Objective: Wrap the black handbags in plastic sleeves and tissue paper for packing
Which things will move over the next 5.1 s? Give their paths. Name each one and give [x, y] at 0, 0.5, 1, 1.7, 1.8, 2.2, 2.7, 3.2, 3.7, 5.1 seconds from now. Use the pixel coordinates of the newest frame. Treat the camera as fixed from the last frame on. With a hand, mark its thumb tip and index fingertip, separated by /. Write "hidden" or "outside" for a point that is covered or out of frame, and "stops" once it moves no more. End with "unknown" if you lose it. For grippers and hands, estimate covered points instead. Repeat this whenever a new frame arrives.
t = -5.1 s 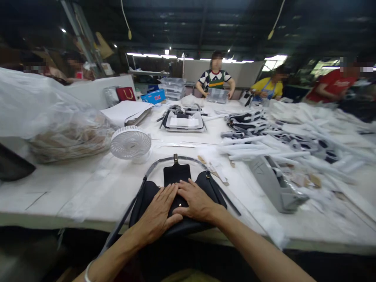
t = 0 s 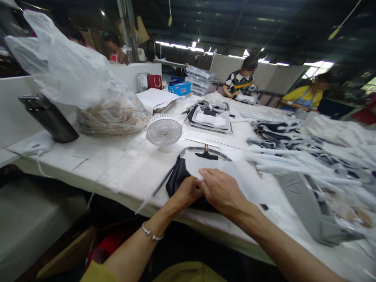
white tissue paper sheet: [220, 174] [221, 174] [214, 173] [216, 164] [216, 163] [216, 161] [218, 165] [220, 174] [220, 182] [215, 186]
left hand: [208, 188]/[208, 183] [192, 187]/[201, 176] [188, 184]/[194, 170] [218, 184]/[217, 184] [216, 183]/[217, 183] [214, 184]/[221, 188] [210, 186]/[215, 185] [200, 195]/[202, 194] [189, 174]/[183, 167] [203, 198]/[212, 188]
right hand: [201, 181]/[201, 175] [191, 199]/[193, 178] [214, 196]/[209, 179] [224, 177]/[218, 182] [225, 177]/[218, 180] [224, 176]/[216, 177] [223, 178]/[216, 179] [226, 190]/[214, 177] [200, 211]/[204, 189] [212, 209]/[207, 192]

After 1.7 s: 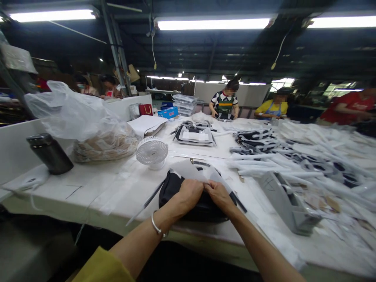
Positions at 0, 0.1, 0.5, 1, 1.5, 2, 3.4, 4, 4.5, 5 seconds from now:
white tissue paper sheet: [197, 174] [197, 173] [197, 172] [199, 175] [201, 182] [201, 189] [198, 194] stops
left hand: [200, 191]/[200, 192] [198, 190]/[200, 192] [197, 192]/[203, 195] [194, 194]/[198, 193] [187, 205]/[188, 204] [172, 184]/[170, 181] [189, 208]/[197, 197] [192, 204]/[197, 201] [193, 208]/[199, 207] [193, 208]/[197, 210]
right hand: [204, 184]/[201, 190] [204, 184]/[200, 189] [204, 183]/[198, 186] [203, 185]/[199, 188] [207, 195]/[197, 186] [187, 220]/[189, 199] [194, 214]/[190, 200] [201, 200]/[198, 199] [201, 203]/[199, 207] [201, 203]/[198, 203]

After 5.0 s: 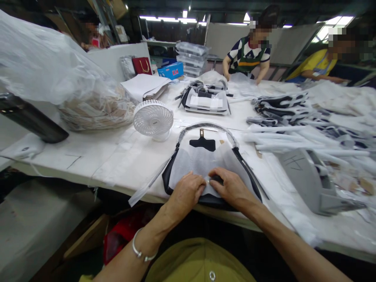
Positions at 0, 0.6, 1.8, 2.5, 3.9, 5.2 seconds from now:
black handbag with gold clasp: [209, 177] [209, 177] [209, 177] [208, 175] [206, 174] [203, 182]
left hand: [203, 186]/[207, 188] [207, 189]/[210, 183] [209, 173]/[215, 162] [207, 164]/[202, 154] [199, 153]/[193, 154] [186, 154]/[191, 150]
right hand: [212, 181]/[209, 180] [211, 186]/[212, 191] [199, 157]/[199, 158] [208, 159]/[211, 160] [216, 151]/[219, 139] [211, 167]/[202, 165]

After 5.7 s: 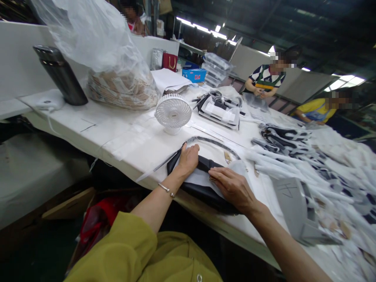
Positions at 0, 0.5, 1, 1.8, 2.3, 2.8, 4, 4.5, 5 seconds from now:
black handbag with gold clasp: [206, 182] [206, 181] [208, 183] [207, 182] [212, 177] [210, 179] [210, 178] [211, 180] [208, 181]
white tissue paper sheet: [206, 177] [206, 178] [209, 176] [209, 175] [213, 171] [212, 176] [211, 174] [213, 173] [209, 176]
left hand: [193, 154]/[199, 152] [192, 151]/[199, 152] [210, 187]/[210, 189] [209, 195]/[208, 197] [204, 162]/[197, 162] [205, 168]/[204, 162] [211, 181]/[204, 183] [210, 165]/[207, 169] [203, 155]/[197, 157]
right hand: [215, 178]/[208, 174] [213, 186]/[206, 186] [214, 187]/[206, 186] [209, 184]/[211, 188] [228, 175]/[229, 179] [226, 183]/[221, 173] [217, 172]/[222, 173] [217, 164]/[221, 160] [218, 165]/[221, 168]

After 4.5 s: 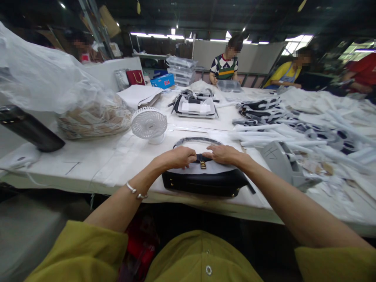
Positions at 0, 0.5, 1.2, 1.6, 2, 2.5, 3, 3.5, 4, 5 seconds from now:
black handbag with gold clasp: [203, 172] [203, 173] [203, 172] [197, 160] [198, 163] [197, 160] [197, 160] [200, 159] [200, 162] [201, 163]
white tissue paper sheet: [203, 165] [202, 169] [204, 162] [196, 153] [199, 157] [196, 154] [196, 156] [199, 152] [200, 154] [200, 157]
white foam sleeve strip: hidden hidden hidden hidden hidden hidden [266, 140] [272, 183] [216, 174] [204, 176]
left hand: [196, 159]/[195, 164] [190, 152]/[187, 156] [206, 172]/[208, 158] [196, 169]/[206, 153] [191, 168]/[206, 161] [190, 168]/[206, 162] [191, 169]/[206, 162] [201, 168]/[210, 161] [208, 174]/[212, 159] [196, 173]/[200, 166]
right hand: [203, 156]/[208, 151] [205, 156]/[212, 158] [214, 190]/[211, 164] [213, 174]/[209, 156] [214, 166]/[207, 161] [224, 152]/[221, 150] [262, 137]/[261, 136] [289, 133]/[290, 138] [228, 163]/[231, 171] [219, 175]/[208, 164]

